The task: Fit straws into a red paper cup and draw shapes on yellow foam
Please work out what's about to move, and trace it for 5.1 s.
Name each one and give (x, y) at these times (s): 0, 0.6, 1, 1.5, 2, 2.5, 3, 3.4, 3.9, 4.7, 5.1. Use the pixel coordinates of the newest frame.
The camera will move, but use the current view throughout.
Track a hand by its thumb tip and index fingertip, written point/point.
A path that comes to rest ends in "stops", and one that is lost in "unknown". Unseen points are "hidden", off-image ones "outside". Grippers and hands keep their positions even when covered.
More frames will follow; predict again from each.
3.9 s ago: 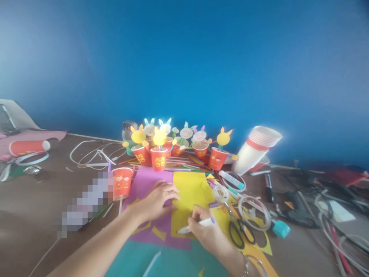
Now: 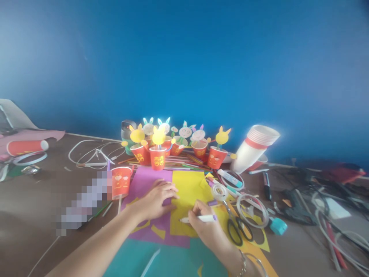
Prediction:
white marker with purple end: (198, 219) (199, 220) (199, 222) (197, 225) (193, 219) (192, 221) (191, 225) (193, 225) (194, 222) stops
right hand: (190, 212)/(198, 218) (192, 214)/(199, 219) (192, 217)/(199, 221) (189, 219)/(197, 224) (182, 212)/(190, 219) (181, 216)/(188, 222) (181, 219)/(189, 224) (182, 219)/(191, 225) (182, 219)/(190, 224) stops

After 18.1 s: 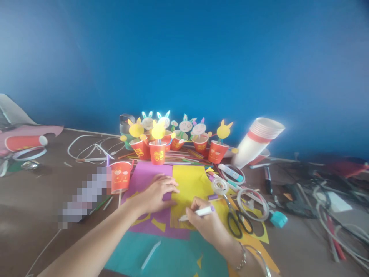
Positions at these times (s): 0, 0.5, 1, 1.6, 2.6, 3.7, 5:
right hand: (187, 209)/(196, 215) (187, 211)/(198, 217) (187, 207)/(196, 215) (187, 207)/(196, 215) (184, 210)/(191, 216) (183, 210)/(192, 216) (182, 215)/(191, 221)

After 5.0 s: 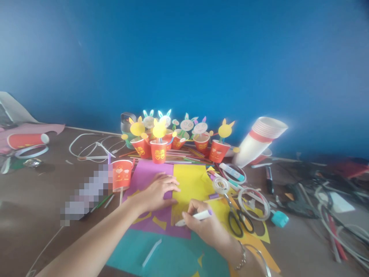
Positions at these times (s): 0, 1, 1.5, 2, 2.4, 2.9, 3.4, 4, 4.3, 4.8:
white marker with purple end: (194, 219) (192, 215) (194, 210) (200, 215) (198, 217) (204, 205) (216, 200) (208, 213) (208, 213) (216, 210)
right hand: (183, 214)/(192, 220) (181, 210)/(190, 216) (184, 202)/(193, 211) (192, 210)/(199, 216) (192, 212)/(199, 217) (195, 194)/(199, 206) (205, 188)/(210, 202) (194, 207)/(203, 213) (193, 206)/(203, 213) (203, 197)/(206, 206)

